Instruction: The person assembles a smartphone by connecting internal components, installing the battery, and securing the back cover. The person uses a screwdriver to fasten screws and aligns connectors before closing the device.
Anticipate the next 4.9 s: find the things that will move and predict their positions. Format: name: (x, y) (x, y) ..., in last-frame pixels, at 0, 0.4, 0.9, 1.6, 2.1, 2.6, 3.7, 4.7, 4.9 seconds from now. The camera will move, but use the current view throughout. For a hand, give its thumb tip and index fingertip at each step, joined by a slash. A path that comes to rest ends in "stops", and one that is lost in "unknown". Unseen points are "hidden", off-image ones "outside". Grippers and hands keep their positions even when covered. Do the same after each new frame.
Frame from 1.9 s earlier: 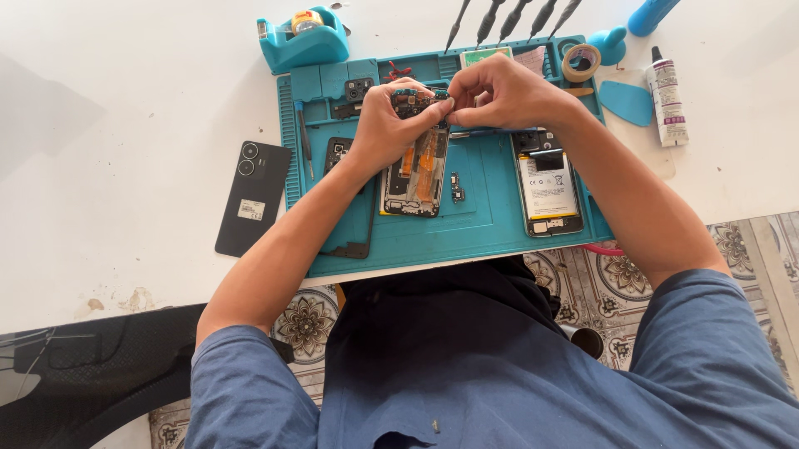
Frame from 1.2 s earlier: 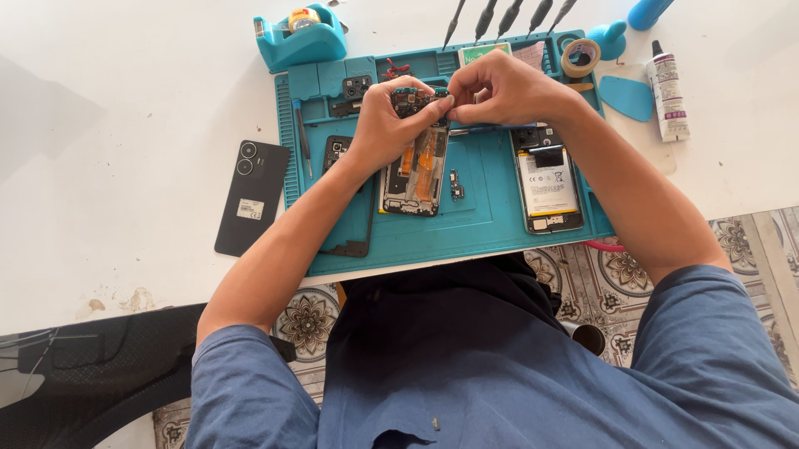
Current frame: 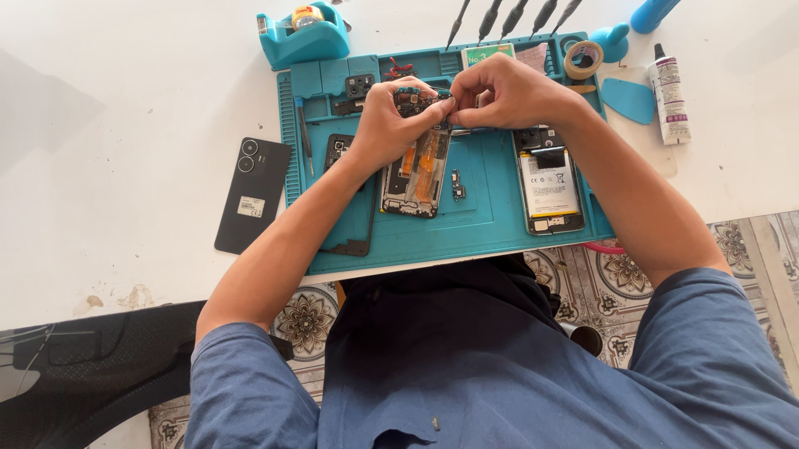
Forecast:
right hand: (456, 119)/(457, 118) (460, 118)/(462, 118) (457, 127)/(459, 123) (460, 134)/(462, 126) (465, 134)/(468, 126) (464, 132)/(468, 125) (461, 125)/(468, 125) stops

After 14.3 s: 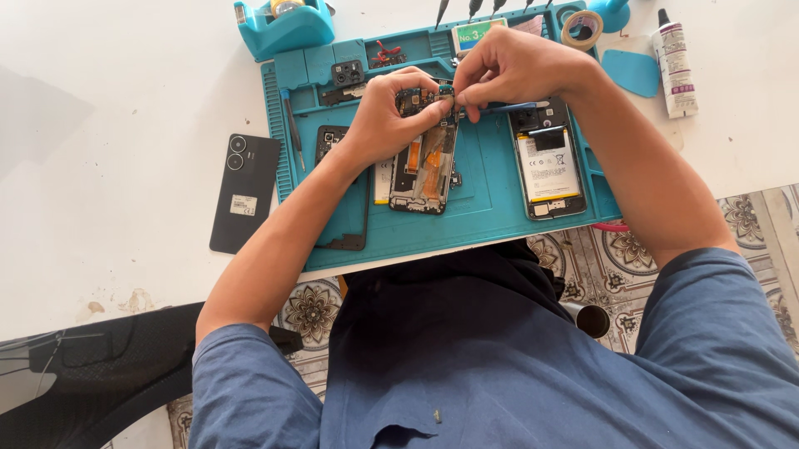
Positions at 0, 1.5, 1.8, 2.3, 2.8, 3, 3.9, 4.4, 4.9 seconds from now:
right hand: (465, 101)/(461, 109) (461, 107)/(456, 108) (461, 106)/(455, 109) (459, 105)/(459, 111) (463, 106)/(465, 111) (466, 104)/(466, 107) (475, 104)/(477, 111) (476, 109)/(476, 114) (472, 118)/(471, 119)

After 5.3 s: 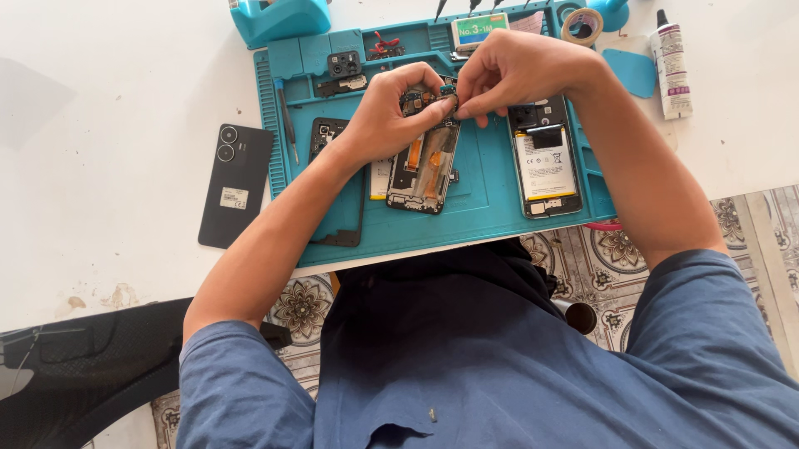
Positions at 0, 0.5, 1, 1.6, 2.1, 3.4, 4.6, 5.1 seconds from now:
open phone chassis with orange flex cables: (424, 148) (425, 148) (427, 149) (426, 148) (425, 149) (418, 121) stops
small phone motherboard: (429, 99) (429, 101) (429, 102) (429, 102) (429, 102) (402, 78) (405, 87) (409, 89)
left hand: (450, 105)/(442, 100) (447, 104)/(443, 90) (448, 105)/(444, 92) (448, 105)/(440, 94) (448, 107)/(439, 93) (425, 69)/(413, 61) (424, 77)/(413, 75) (432, 81)/(421, 85)
right hand: (464, 116)/(467, 116) (465, 117)/(468, 117) (463, 102)/(468, 106) (463, 101)/(467, 106) (465, 119)/(469, 117) (438, 80)/(449, 79) (441, 96)/(437, 90) (447, 96)/(443, 93)

